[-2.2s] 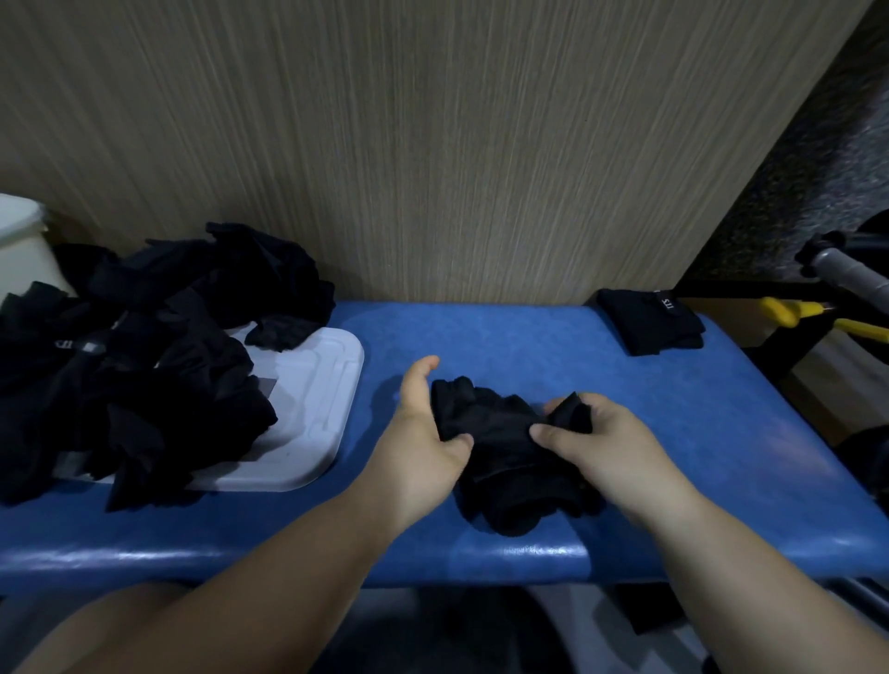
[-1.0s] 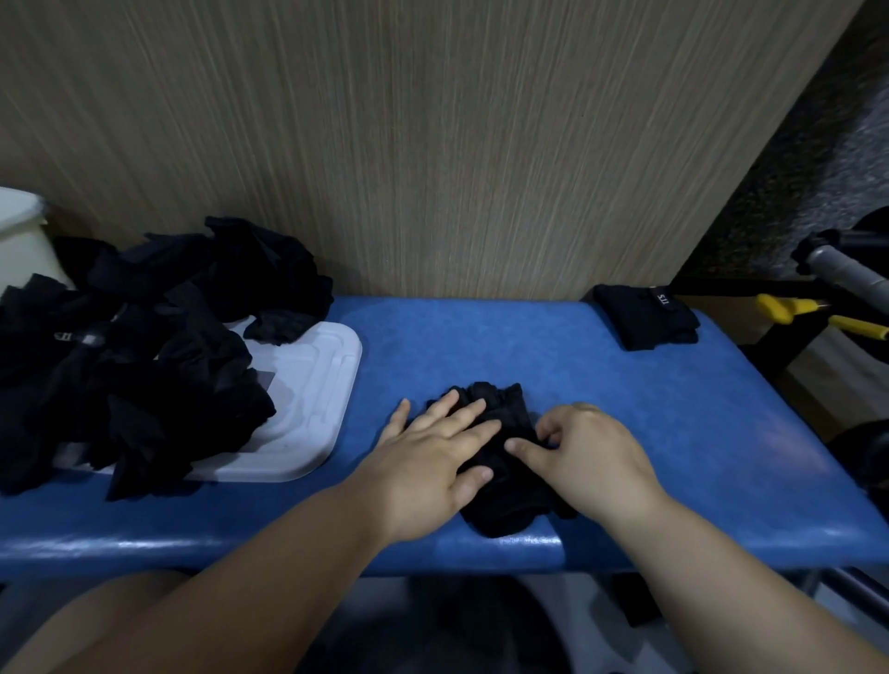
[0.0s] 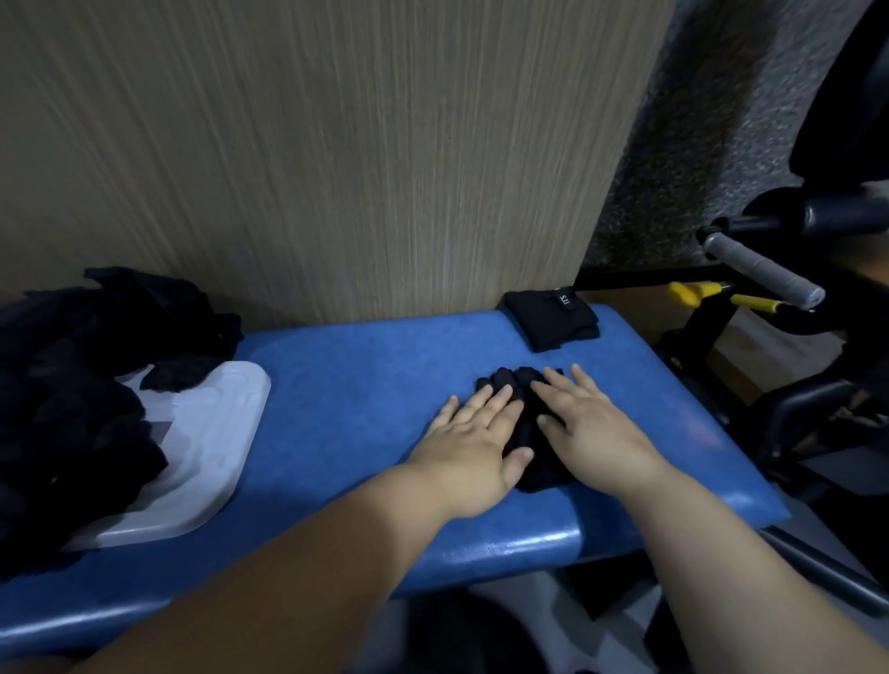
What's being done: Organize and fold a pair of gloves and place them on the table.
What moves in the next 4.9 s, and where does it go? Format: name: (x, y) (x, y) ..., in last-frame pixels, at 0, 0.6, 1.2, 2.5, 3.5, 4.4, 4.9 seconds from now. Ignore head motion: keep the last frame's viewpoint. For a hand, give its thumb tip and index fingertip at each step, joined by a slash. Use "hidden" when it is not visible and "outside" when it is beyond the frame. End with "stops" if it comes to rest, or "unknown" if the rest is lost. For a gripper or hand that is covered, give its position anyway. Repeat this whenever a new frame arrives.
black fingerless glove: hidden hidden hidden (272, 365) (371, 450) (374, 458) (364, 458)
left hand: (525, 444)/(518, 393) (439, 435)/(420, 376) (217, 381)/(197, 352) (238, 347)/(242, 332) (328, 437)/(343, 398) (367, 400)/(340, 375) (351, 407)/(344, 393)
right hand: (541, 410)/(532, 375) (523, 406)/(522, 375) (299, 401)/(289, 394) (312, 362)/(306, 356) (431, 446)/(423, 431) (406, 449)/(384, 399) (406, 445)/(383, 428)

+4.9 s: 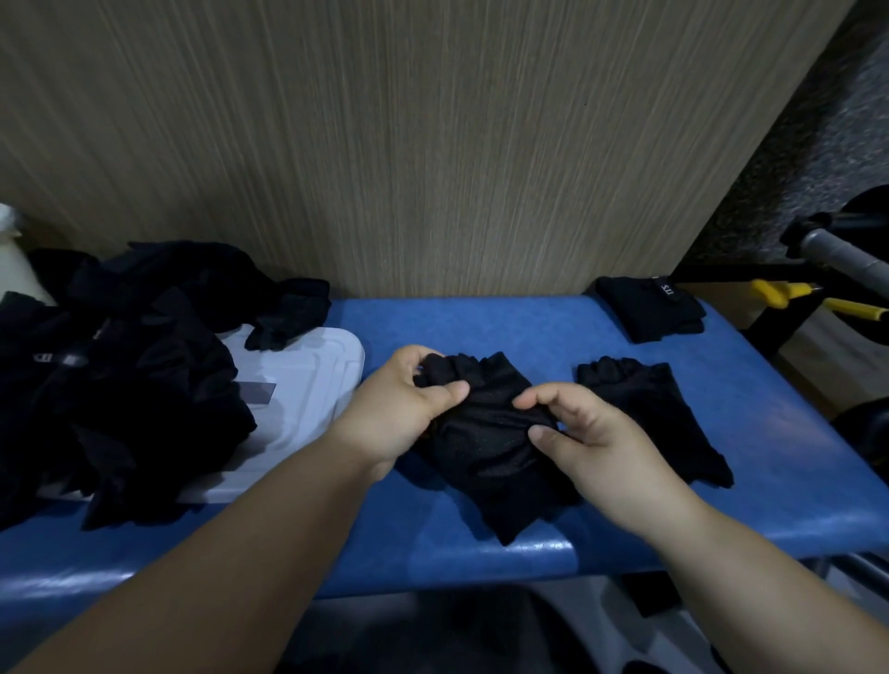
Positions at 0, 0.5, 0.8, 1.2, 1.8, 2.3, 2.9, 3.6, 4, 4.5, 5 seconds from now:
black fingerless glove with 5.11 logo: (660, 418) (660, 418) (660, 418) (660, 418) (660, 418) (628, 421) (546, 423) (536, 420) (523, 422) (515, 429) (512, 437)
black fingerless glove: (489, 439) (496, 451) (486, 455) (499, 452) (529, 439) (529, 439) (529, 439) (532, 439) (522, 439) (515, 443) (512, 446)
left hand: (465, 385)/(456, 370) (440, 365)/(432, 359) (424, 427)/(439, 429) (480, 449)/(499, 441) (500, 432)/(515, 414) (505, 441)/(524, 416) (477, 417)/(494, 414) (514, 392)/(479, 374) (489, 399)/(463, 378) (486, 415)/(461, 377) (492, 425)/(507, 384)
right hand: (528, 430)/(513, 410) (525, 440)/(527, 403) (493, 459)/(483, 413) (512, 483)/(491, 412) (666, 401)/(682, 382) (628, 409)/(661, 418) (564, 394)/(564, 377) (554, 399)/(556, 360) (553, 392)/(544, 373) (541, 422)/(538, 399) (529, 430)/(509, 387)

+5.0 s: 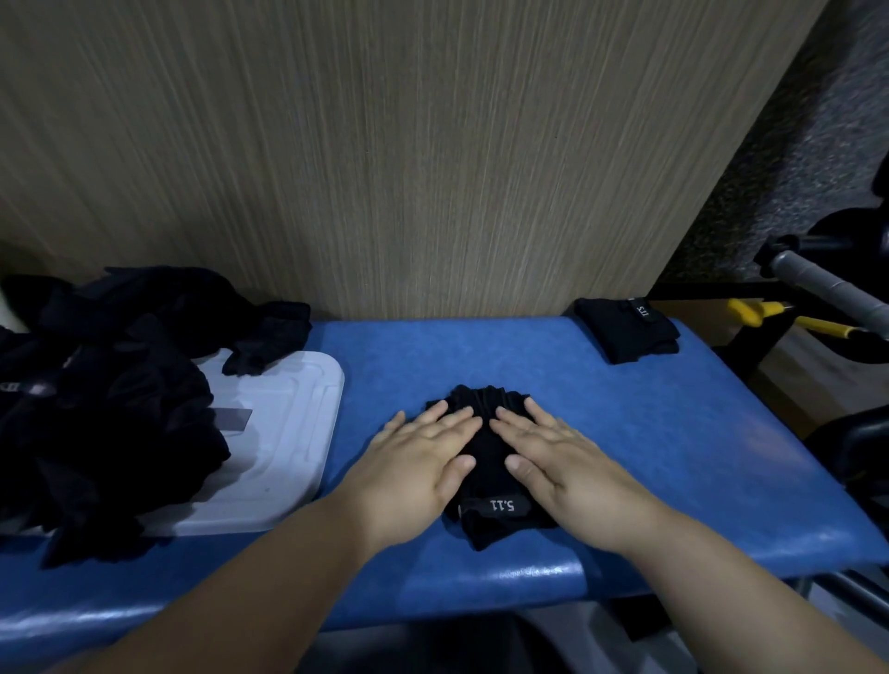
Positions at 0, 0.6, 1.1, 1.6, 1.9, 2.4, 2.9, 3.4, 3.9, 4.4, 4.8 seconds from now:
black fingerless glove with 5.11 logo: (489, 461) (506, 463) (503, 455) (515, 441) (508, 436) (500, 448) (500, 452) (496, 458) (492, 436) (492, 441) (491, 419)
black fingerless glove: (489, 471) (503, 474) (500, 469) (513, 429) (508, 420) (500, 457) (500, 457) (496, 465) (490, 443) (490, 449) (489, 429)
left hand: (470, 449)/(485, 407) (443, 489)/(493, 416) (465, 499)/(495, 446) (481, 450)/(488, 435) (479, 439)/(484, 414) (473, 431)/(440, 367) (503, 458)/(498, 400) (487, 505)/(481, 405) (435, 419)/(424, 397) (465, 426)/(434, 465) (470, 418)/(462, 425)
right hand: (506, 454)/(487, 410) (559, 453)/(527, 412) (556, 488)/(517, 449) (527, 507)/(515, 423) (533, 446)/(524, 436) (526, 431)/(538, 386) (508, 456)/(497, 398) (524, 441)/(517, 395) (508, 451)/(536, 417) (500, 457)/(526, 388) (509, 424)/(521, 404)

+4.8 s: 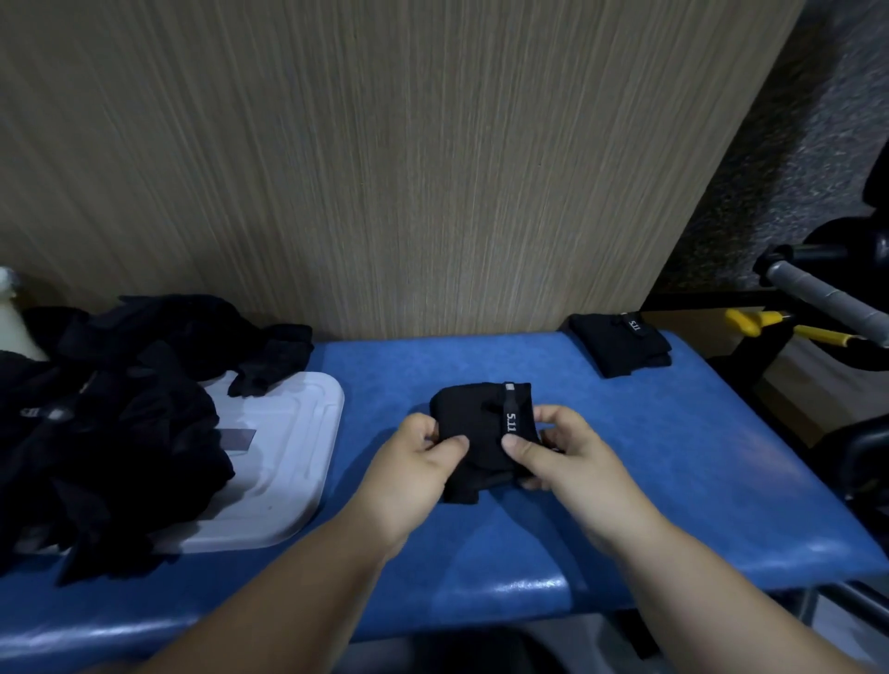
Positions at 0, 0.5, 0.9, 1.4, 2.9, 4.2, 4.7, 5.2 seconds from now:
black fingerless glove with 5.11 logo: (482, 435) (532, 391) (555, 344) stops
black fingerless glove: (481, 445) (530, 401) (553, 352) stops
black fingerless glove: hidden hidden hidden hidden hidden hidden (191, 472) (296, 432)
crumpled black glove with splayed fingers: hidden hidden hidden hidden hidden hidden (80, 467) (119, 459)
left hand: (463, 434)/(456, 441) (506, 365)/(517, 383) (539, 336)/(535, 345) (537, 331)/(510, 324) (546, 340)/(538, 313) (200, 451)/(209, 433) (170, 457)/(171, 434) (257, 430)/(256, 403)
right hand: (500, 439)/(512, 420) (560, 404)/(571, 387) (578, 340)/(597, 325) (571, 339)/(587, 320) (571, 341)/(572, 311) (366, 446)/(363, 451) (190, 454)/(223, 482) (316, 423)/(323, 436)

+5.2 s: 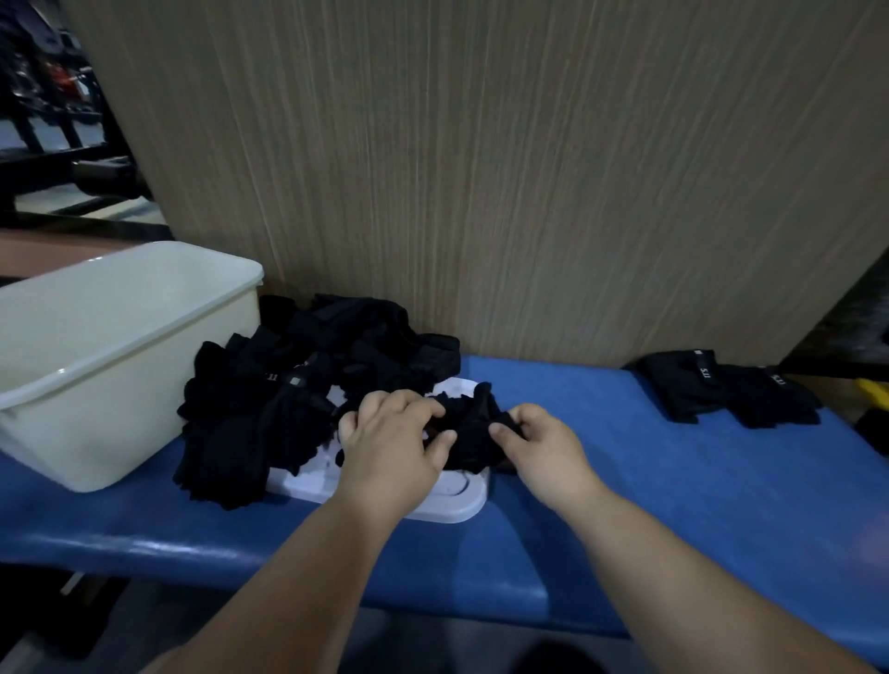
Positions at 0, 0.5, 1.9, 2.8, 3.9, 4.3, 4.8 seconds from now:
black fingerless glove: (475, 428) (618, 460) (650, 470) (642, 470) (666, 494) (657, 481) (656, 470)
crumpled black glove with splayed fingers: (364, 424) (457, 436) stops
left hand: (452, 420)/(445, 398) (564, 447)/(559, 418) (618, 467)/(630, 439) (606, 483)/(612, 480) (654, 498)/(646, 489) (629, 478)/(610, 486) (655, 470)/(617, 486)
right hand: (493, 423)/(499, 435) (651, 463)/(651, 474) (676, 473)/(679, 459) (679, 517)/(677, 494) (680, 486)/(721, 507) (661, 510)/(682, 490) (682, 495)/(703, 487)

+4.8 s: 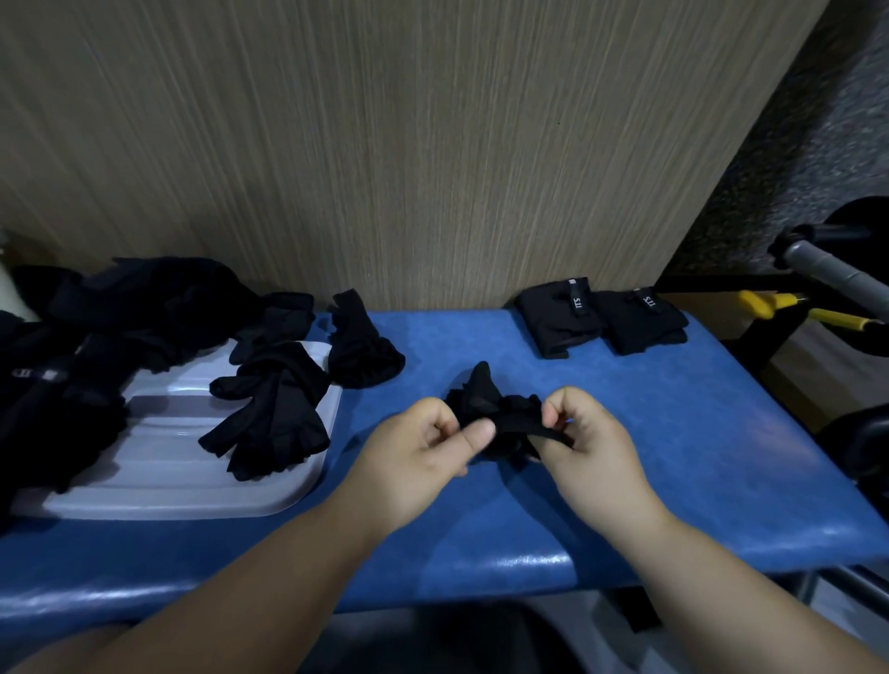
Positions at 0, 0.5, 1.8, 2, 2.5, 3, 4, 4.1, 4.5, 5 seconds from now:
black fingerless glove: (497, 420) (466, 430) (493, 462) (503, 467) (500, 469) (632, 436) (661, 437) stops
bunched black glove: (361, 347) (361, 347) (361, 347) (361, 347) (361, 347) (361, 347) (361, 347) (361, 347) (361, 347) (378, 358)
left hand: (488, 422)/(455, 444) (443, 399)/(443, 384) (476, 449)/(487, 393) (479, 456)/(515, 420) (481, 459)/(503, 427) (622, 456)/(611, 402) (475, 442)/(449, 378) (432, 431)/(406, 375) (361, 389)/(345, 358) (362, 381)/(340, 330)
right hand: (533, 439)/(542, 431) (522, 473)/(520, 419) (515, 449)/(494, 436) (525, 437)/(525, 430) (513, 432)/(537, 436) (672, 423)/(679, 390) (562, 424)/(548, 399) (521, 424)/(506, 406) (387, 368)/(397, 331) (369, 379)/(386, 355)

